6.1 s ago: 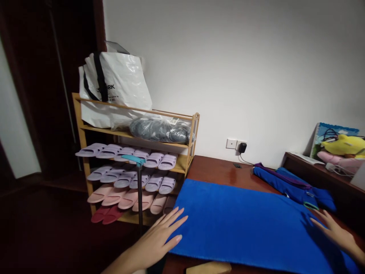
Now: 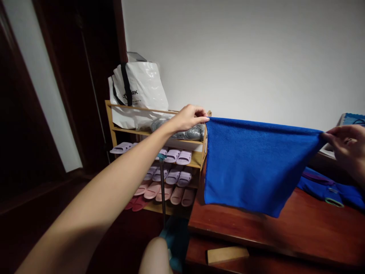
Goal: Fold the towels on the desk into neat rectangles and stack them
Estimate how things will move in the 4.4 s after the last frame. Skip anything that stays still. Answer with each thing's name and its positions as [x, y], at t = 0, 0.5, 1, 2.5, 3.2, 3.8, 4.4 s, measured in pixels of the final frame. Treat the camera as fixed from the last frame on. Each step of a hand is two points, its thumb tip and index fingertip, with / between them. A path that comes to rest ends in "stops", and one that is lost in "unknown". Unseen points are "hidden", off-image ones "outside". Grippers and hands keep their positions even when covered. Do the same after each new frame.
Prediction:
blue towel: [254, 164] [256, 167] [253, 211] [231, 197] [236, 197] [238, 197] [229, 176]
left hand: [209, 120]/[207, 122] [205, 114]/[201, 117] [203, 153]/[198, 154] [233, 184]/[234, 174] [228, 212]/[230, 195] [232, 210]/[234, 196] [225, 185]/[226, 177]

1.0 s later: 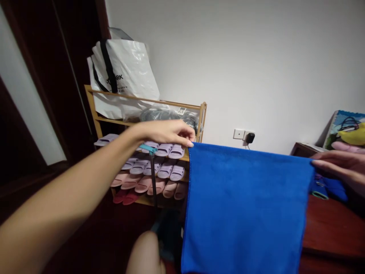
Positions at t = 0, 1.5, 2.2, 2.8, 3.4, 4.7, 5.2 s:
blue towel: [246, 209] [223, 191] [228, 192] [230, 192] [223, 170] [219, 162] [221, 177]
left hand: [193, 147]/[187, 148] [226, 179]/[227, 168] [219, 207]/[222, 190] [224, 205]/[226, 191] [218, 179]/[219, 171] [213, 169]/[211, 163] [212, 186]/[211, 177]
right hand: [311, 166]/[307, 163] [228, 172]/[226, 168] [233, 206]/[233, 191] [226, 208]/[227, 192] [229, 182]/[228, 173] [232, 172]/[235, 167] [235, 190]/[239, 184]

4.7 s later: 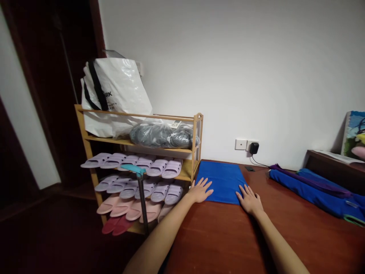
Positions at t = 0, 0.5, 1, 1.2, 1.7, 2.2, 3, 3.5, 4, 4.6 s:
blue towel: [221, 181] [224, 200] [223, 204] [223, 203] [223, 212] [219, 188] [219, 177] stops
blue towel: [306, 192] [306, 192] [306, 192] [306, 192] [306, 192] [306, 192] [306, 192] [306, 192] [300, 189] [292, 193]
left hand: [214, 191]/[212, 183] [212, 218]/[212, 203] [220, 202]/[217, 191] [219, 202]/[216, 192] [217, 235]/[216, 212] [216, 199]/[214, 187] unknown
right hand: [237, 193]/[240, 186] [244, 222]/[248, 210] [225, 202]/[229, 192] [235, 203]/[241, 194] [240, 238]/[239, 217] [232, 202]/[231, 190] [231, 201]/[231, 191] [263, 196]/[263, 191] [324, 210]/[330, 201] [306, 216]/[310, 215]

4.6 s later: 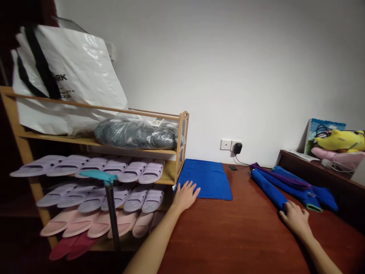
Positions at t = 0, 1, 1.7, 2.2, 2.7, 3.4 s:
blue towel: [270, 190] [278, 242] [249, 256] [230, 244] [218, 254] [217, 264]
left hand: [199, 189]/[197, 185] [206, 233]/[208, 211] outside/[243, 239] outside unknown
right hand: [282, 210]/[284, 209] [293, 253]/[286, 243] [235, 273]/[227, 241] [239, 258]/[233, 230] [238, 259]/[233, 229] [252, 257]/[248, 228]

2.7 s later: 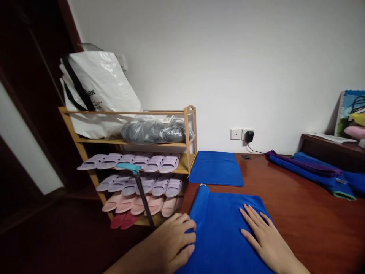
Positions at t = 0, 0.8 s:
blue towel: [227, 230] [224, 242]
right hand: [244, 235]/[240, 210] [259, 235]/[257, 210]

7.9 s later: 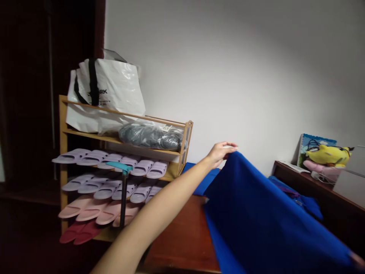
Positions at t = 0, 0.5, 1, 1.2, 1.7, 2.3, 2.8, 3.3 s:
blue towel: [262, 225] [237, 224] [225, 204] [228, 201] [226, 208] [215, 236] [203, 216] [201, 201]
left hand: [238, 149]/[237, 146] [193, 129]/[194, 129] [182, 143]/[183, 138] [182, 146]/[182, 146] [172, 144]/[168, 146] [170, 168]/[164, 169] [177, 185]/[177, 186] [195, 190]/[195, 183]

